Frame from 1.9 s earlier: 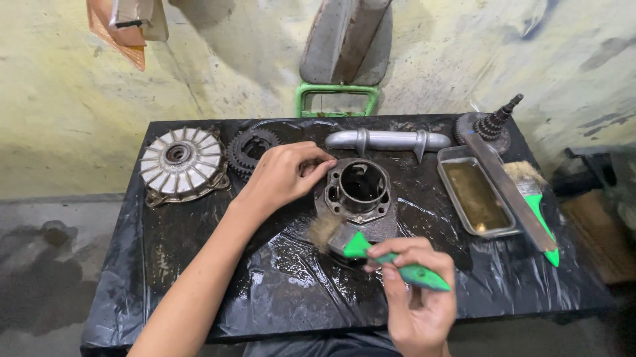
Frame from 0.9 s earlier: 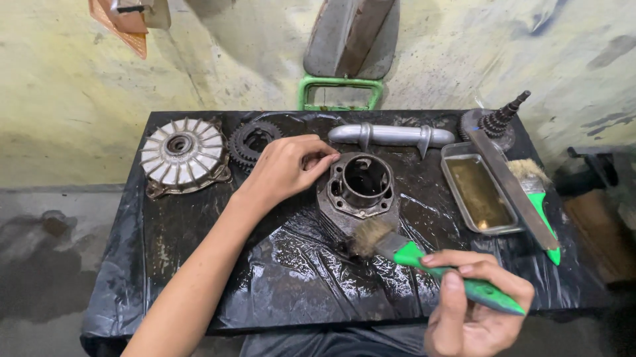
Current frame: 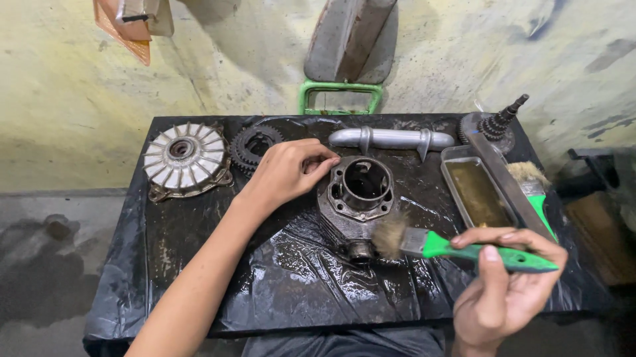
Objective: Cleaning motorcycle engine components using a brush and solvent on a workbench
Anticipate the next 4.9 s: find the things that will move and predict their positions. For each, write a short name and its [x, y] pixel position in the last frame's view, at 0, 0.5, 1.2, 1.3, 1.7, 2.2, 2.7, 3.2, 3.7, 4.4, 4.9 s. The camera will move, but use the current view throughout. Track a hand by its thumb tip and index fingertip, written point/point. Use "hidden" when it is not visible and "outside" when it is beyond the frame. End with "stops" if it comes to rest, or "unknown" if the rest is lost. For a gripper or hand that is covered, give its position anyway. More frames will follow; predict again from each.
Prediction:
green-handled paintbrush: [455, 250] [467, 241] [450, 237] [474, 232] [472, 239] [476, 234] [474, 239] [448, 257] [446, 254] [441, 257] [412, 262]
right hand: [490, 249]/[514, 244] [497, 241]/[529, 239] [478, 235]/[503, 227] [504, 235]/[533, 228] [507, 240]/[534, 234] [509, 238]/[532, 226] [508, 245]/[526, 233] [489, 266]/[491, 259] [479, 261]/[483, 257] [469, 264]/[471, 259] [440, 266]/[433, 259]

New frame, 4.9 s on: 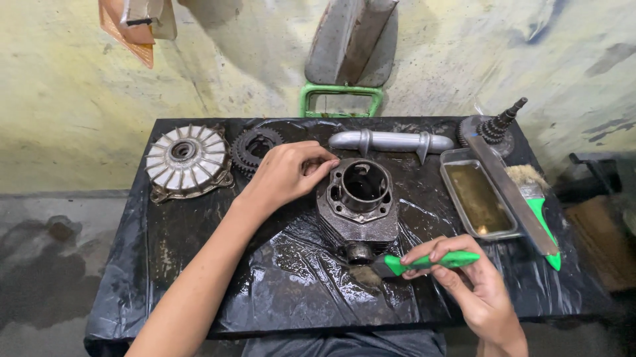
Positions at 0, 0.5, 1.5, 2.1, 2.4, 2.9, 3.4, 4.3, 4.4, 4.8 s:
green-handled paintbrush: [411, 263] [402, 250] [442, 261] [472, 231] [472, 237] [465, 245] [468, 250] [453, 254] [461, 249] [461, 263]
right hand: [439, 267]/[432, 260] [435, 263]/[438, 263] [481, 278]/[486, 268] [506, 236]/[516, 227] [506, 241]/[515, 228] [497, 249]/[503, 239] [503, 258]/[505, 246] [479, 259]/[483, 250] [490, 251]/[494, 242] [501, 268]/[499, 255]

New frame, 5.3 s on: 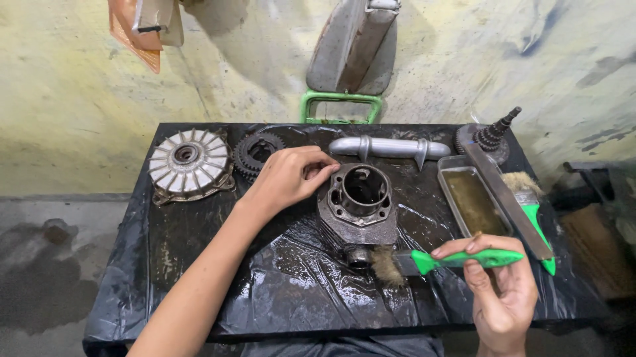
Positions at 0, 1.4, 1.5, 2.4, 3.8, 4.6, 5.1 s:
green-handled paintbrush: [444, 261] [457, 251] [458, 250] [353, 276] [359, 244] [401, 256] [360, 228]
right hand: [472, 262]/[473, 252] [487, 243]/[490, 235] [485, 243]/[490, 234] [375, 297]/[356, 298] [382, 264]/[367, 272] [415, 285]/[411, 282] [371, 249]/[362, 251]

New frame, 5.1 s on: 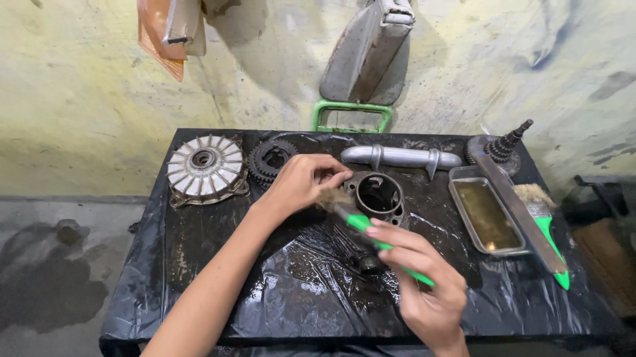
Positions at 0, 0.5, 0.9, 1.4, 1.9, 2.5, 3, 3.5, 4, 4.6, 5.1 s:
green-handled paintbrush: [376, 234] [401, 251] [375, 216] [380, 212] [453, 250] [441, 255] [429, 253] [450, 248] [459, 248] [457, 246] [464, 245]
right hand: [386, 255]/[378, 257] [419, 272]/[416, 272] [382, 223]/[379, 214] [392, 215]/[396, 200] [477, 245]/[483, 240] [466, 246]/[480, 245] [451, 247]/[473, 252] [485, 241]/[500, 245] [491, 238]/[503, 232] [491, 243]/[501, 232] [493, 235]/[509, 231]

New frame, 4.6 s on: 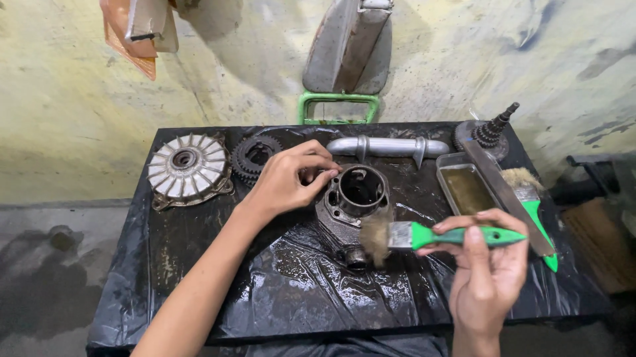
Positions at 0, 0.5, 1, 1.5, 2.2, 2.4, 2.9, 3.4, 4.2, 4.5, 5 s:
green-handled paintbrush: [441, 236] [448, 234] [446, 229] [445, 233] [456, 232] [476, 217] [453, 234] [475, 218] [471, 217] [454, 212] [447, 159]
right hand: [474, 231]/[484, 220] [476, 223]/[492, 218] [477, 218]/[493, 212] [474, 218]/[489, 211] [489, 221]/[503, 212] [507, 209]/[525, 211] [486, 221]/[499, 209] [511, 208]/[528, 203] [505, 198]/[523, 208] [483, 192]/[497, 190] [471, 138]/[478, 131]

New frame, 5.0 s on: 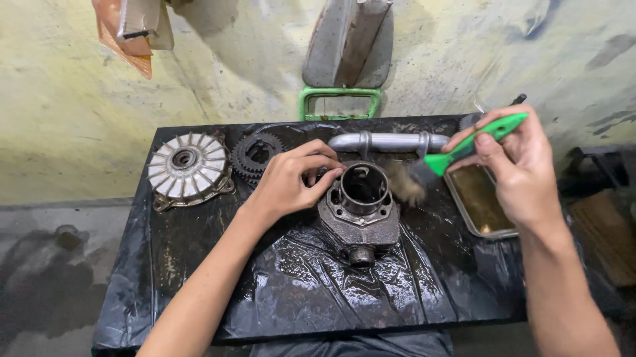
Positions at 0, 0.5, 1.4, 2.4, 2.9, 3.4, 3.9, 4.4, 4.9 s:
green-handled paintbrush: [453, 156] [437, 166] [444, 162] [397, 144] [384, 149] [392, 147] [423, 143] [442, 144] [441, 146]
left hand: [341, 170]/[340, 172] [341, 171]/[342, 171] [340, 171]/[341, 171] [339, 176]/[333, 143] [340, 176]/[333, 141] [340, 176]/[334, 143] [341, 177]/[335, 167] [341, 175]/[330, 167] [341, 175]/[322, 170]
right hand: [478, 135]/[486, 127] [445, 140]/[444, 133] [456, 132]/[452, 125] [424, 136]/[424, 130] [408, 143]/[406, 136] [419, 141]/[416, 134] [449, 127]/[450, 122] [470, 118]/[469, 115] [464, 119]/[462, 118]

